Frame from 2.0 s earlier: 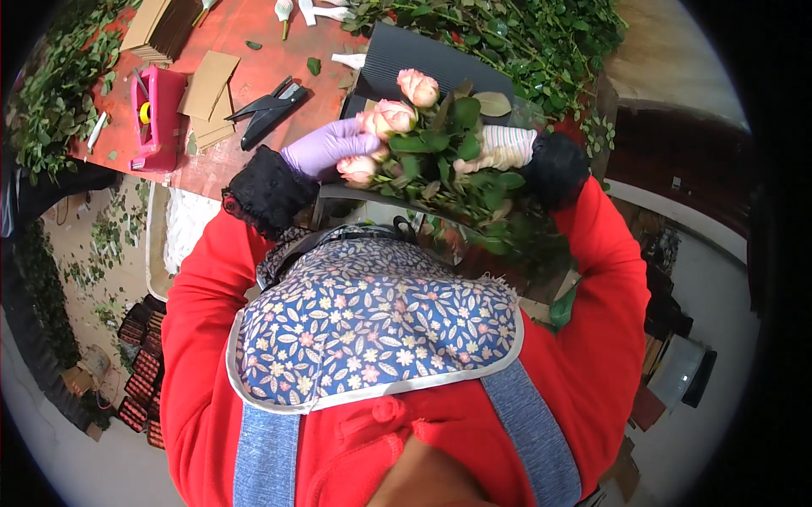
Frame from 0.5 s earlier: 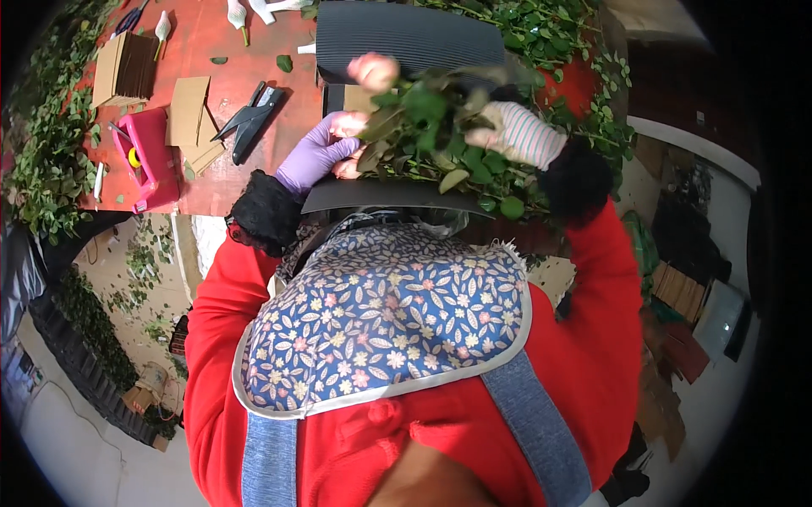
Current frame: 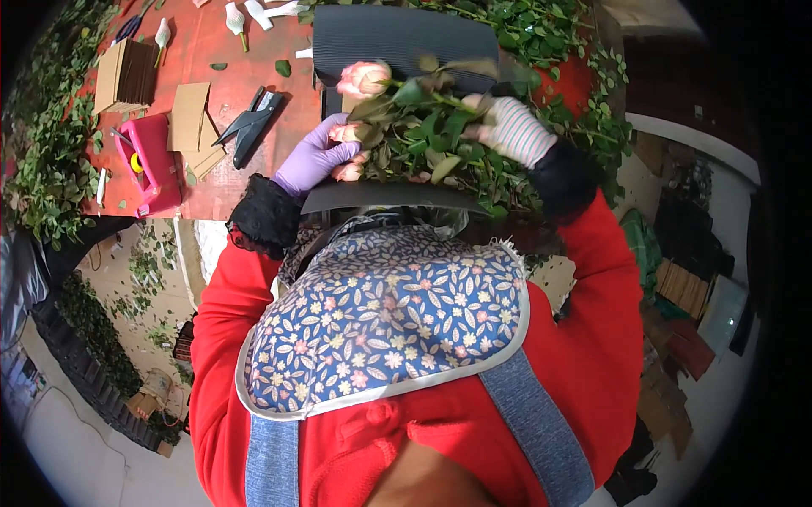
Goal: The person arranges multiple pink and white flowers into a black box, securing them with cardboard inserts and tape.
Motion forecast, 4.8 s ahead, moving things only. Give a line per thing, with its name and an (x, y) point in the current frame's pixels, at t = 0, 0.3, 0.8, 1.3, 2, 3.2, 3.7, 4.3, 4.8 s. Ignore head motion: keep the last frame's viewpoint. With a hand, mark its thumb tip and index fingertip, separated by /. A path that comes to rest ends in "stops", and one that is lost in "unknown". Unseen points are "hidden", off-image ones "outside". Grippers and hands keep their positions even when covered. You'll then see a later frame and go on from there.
bunch of pink roses: (425, 114) (479, 85) (513, 139) (410, 133) (378, 139) (384, 117) (397, 126) (432, 137) (404, 143)
black corrugated wrapping sheet: (406, 41) (406, 41) (406, 41) (406, 41) (406, 41) (406, 41) (406, 41) (445, 59) (418, 65)
left hand: (356, 147)/(358, 125) (352, 149)/(357, 128) (351, 154)/(359, 130) (359, 145)/(361, 131) (349, 137)/(354, 127) (351, 154)/(342, 116) (352, 175)/(333, 125) (356, 166)/(357, 151) (353, 155)/(358, 117)
right hand: (467, 133)/(463, 115) (525, 111)/(518, 108) (563, 138)/(555, 130) (454, 114)/(447, 126) (384, 135)/(361, 108) (375, 163)/(385, 157) (406, 175)/(403, 161) (432, 192)/(420, 175) (408, 197)/(408, 182)

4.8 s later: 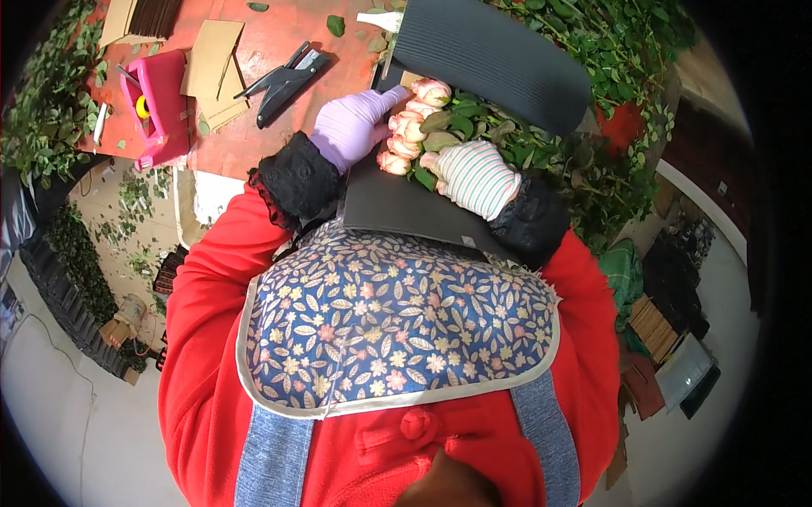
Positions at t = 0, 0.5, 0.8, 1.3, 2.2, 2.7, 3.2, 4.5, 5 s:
left hand: (391, 126)/(405, 88) (391, 153)/(395, 133) (393, 138)/(412, 128) (396, 126)/(413, 121) (402, 136)/(416, 125) (398, 142)/(414, 130) (392, 153)/(416, 138) (398, 137)/(428, 130) (383, 116)/(412, 115)
right hand: (437, 181)/(439, 165) (435, 145)/(440, 142) (423, 148)/(433, 142) (422, 165)/(430, 159) (450, 183)/(430, 162) (417, 156)/(443, 167) (447, 130)/(451, 124) (440, 133)/(440, 131) (427, 141)/(440, 146)

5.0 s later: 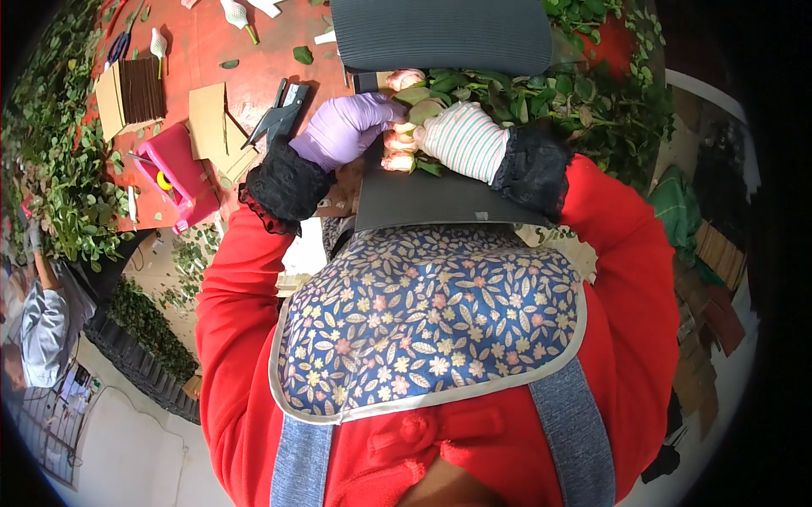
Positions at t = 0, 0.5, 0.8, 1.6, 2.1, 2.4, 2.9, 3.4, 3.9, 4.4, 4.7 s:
bunch of pink roses: (425, 112) (435, 120) (430, 115) (433, 121) (424, 120) (424, 123) (424, 124) (425, 124) (466, 120) (455, 115) (454, 118)
black corrugated wrapping sheet: (441, 33) (441, 33) (441, 33) (441, 33) (441, 33) (441, 33) (441, 33) (441, 33) (430, 23) (416, 20) (417, 46)
left hand: (376, 126)/(401, 116) (412, 148)/(412, 120) (407, 150)/(418, 131) (401, 152)/(414, 129) (392, 135)/(401, 121) (392, 139)/(404, 121) (403, 144)/(411, 121) (404, 136)/(409, 104) (401, 123)/(400, 89) (385, 105)/(390, 84) (375, 90)/(386, 85)
right hand: (428, 136)/(443, 136) (444, 113)/(461, 114) (426, 119)/(408, 93) (435, 105)/(449, 105) (423, 97)/(438, 99) (415, 97)/(435, 103) (422, 107)/(420, 82) (424, 107)/(424, 94) outside (563, 34)/(519, 1) (628, 45)/(496, 18)

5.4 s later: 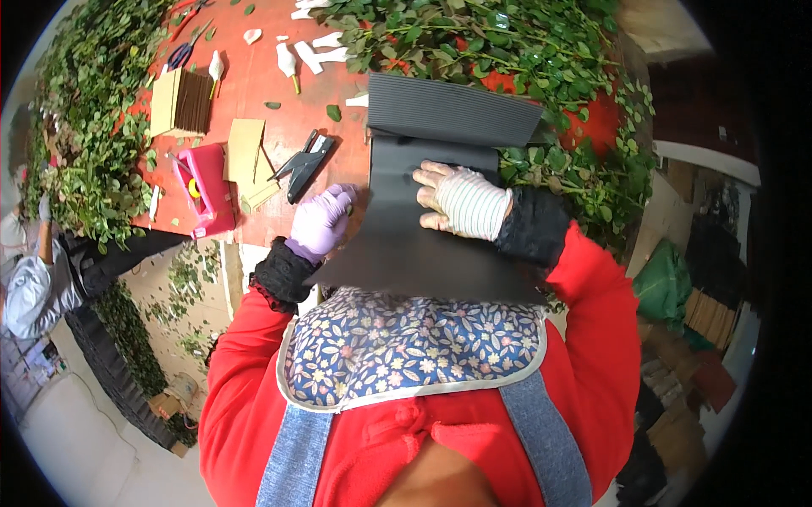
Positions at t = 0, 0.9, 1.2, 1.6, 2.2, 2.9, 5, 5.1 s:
black corrugated wrapping sheet: (412, 209) (428, 209) (427, 215) (460, 241) (454, 245) (460, 254) (434, 245) (434, 245)
brown cardboard insert: (244, 150) (255, 139) (233, 126) (422, 182) (406, 184) (407, 169) (411, 183) (411, 183)
left hand: (341, 204)/(353, 190) (253, 145)/(232, 138) (249, 135)/(242, 125) (420, 184)/(408, 191) (399, 200)/(388, 201) (418, 207)/(411, 196) (376, 195)/(372, 188) (386, 203)/(382, 194)
right hand: (427, 218)/(434, 199) (442, 217)/(431, 172) (442, 216)/(431, 171) (459, 220)/(461, 188) (432, 218)/(419, 159) (437, 214)/(422, 168) (425, 209)/(411, 164) (425, 209)/(411, 164)

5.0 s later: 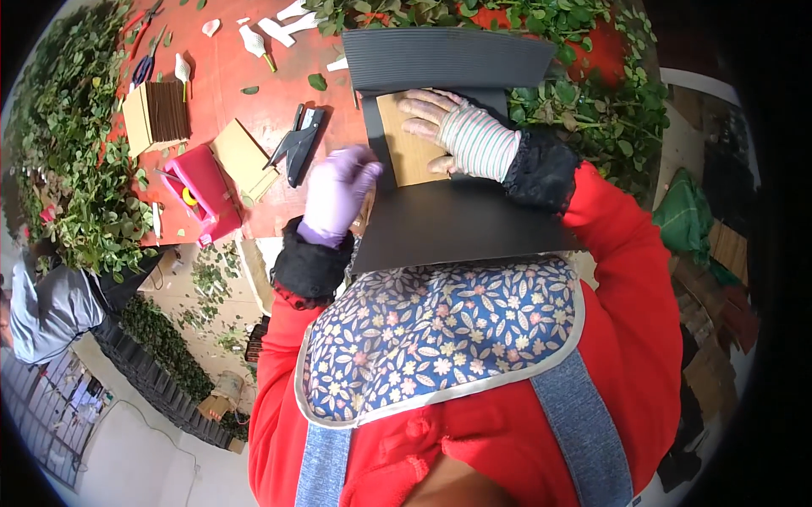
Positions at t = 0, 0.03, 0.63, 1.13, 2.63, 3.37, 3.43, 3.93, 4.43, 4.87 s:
black corrugated wrapping sheet: (450, 203) (451, 202) (445, 192) (470, 133) (476, 131) (465, 109) (481, 139) (470, 119) (470, 121) (479, 130)
brown cardboard insert: (411, 142) (411, 141) (410, 138) (416, 131) (417, 142) (417, 122) (423, 145) (415, 121) (412, 131) (421, 133)
rose in white net sleeve: hidden hidden hidden hidden outside (501, 147) (498, 79) (468, 174) (461, 185) (463, 188)
rose in white net sleeve: hidden hidden hidden hidden hidden hidden hidden hidden (380, 5) outside
left hand: (375, 163)/(369, 156) (388, 169)/(382, 160) (410, 156)/(392, 113) (408, 153)/(393, 114) (404, 155)/(403, 120) (394, 139)/(405, 120) (392, 143)/(404, 119) (401, 155)/(402, 120) (405, 186)/(397, 127) (407, 187)/(403, 126)
right hand: (433, 165)/(407, 120) (433, 165)/(407, 120) (428, 167)/(413, 121) (460, 208)/(433, 176) (576, 2)/outside (595, 152)/(583, 149) (593, 121)/(583, 118) (546, 170)/(541, 172) outside outside

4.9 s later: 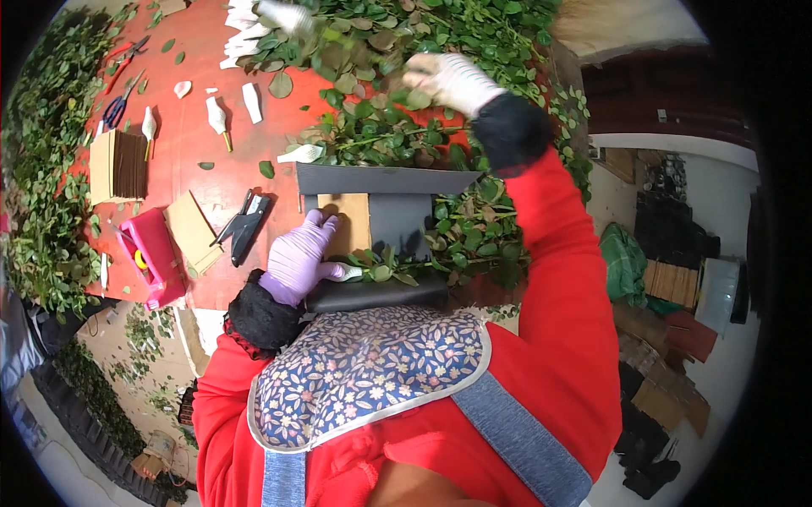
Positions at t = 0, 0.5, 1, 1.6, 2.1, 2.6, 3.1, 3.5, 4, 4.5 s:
black corrugated wrapping sheet: (398, 222) (397, 211) (400, 195) (386, 199) (390, 201) (395, 204) (395, 198) (396, 198) (397, 197) (395, 190)
brown cardboard insert: (350, 224) (350, 220) (354, 207) (345, 208) (340, 216) (348, 211) (344, 237) stops
rose in white net sleeve: (383, 271) (383, 265) (389, 263) (382, 266) (383, 267) (366, 272) (369, 269) (368, 261) (369, 260) (370, 269)
rose in white net sleeve: (349, 48) (407, 297) (407, 247) (394, 231) (402, 216) (382, 228) (391, 215) stops
left hand: (336, 270)/(335, 218) (340, 263)/(335, 212) (338, 235)/(342, 207) (339, 268)/(331, 212) (335, 264)/(316, 198) (334, 274)/(336, 204) (335, 273)/(339, 204) (333, 268)/(334, 214) (327, 255)/(323, 228) (332, 275)/(335, 266)
right hand: (402, 81)/(405, 69) (480, 269)/(476, 254) (480, 234)/(474, 221) (456, 219)/(459, 222) (460, 226)/(470, 192) (358, 287)/(345, 258) (370, 281)/(404, 262) (371, 266)/(390, 256) (379, 261)/(391, 256) (385, 268)/(383, 249)

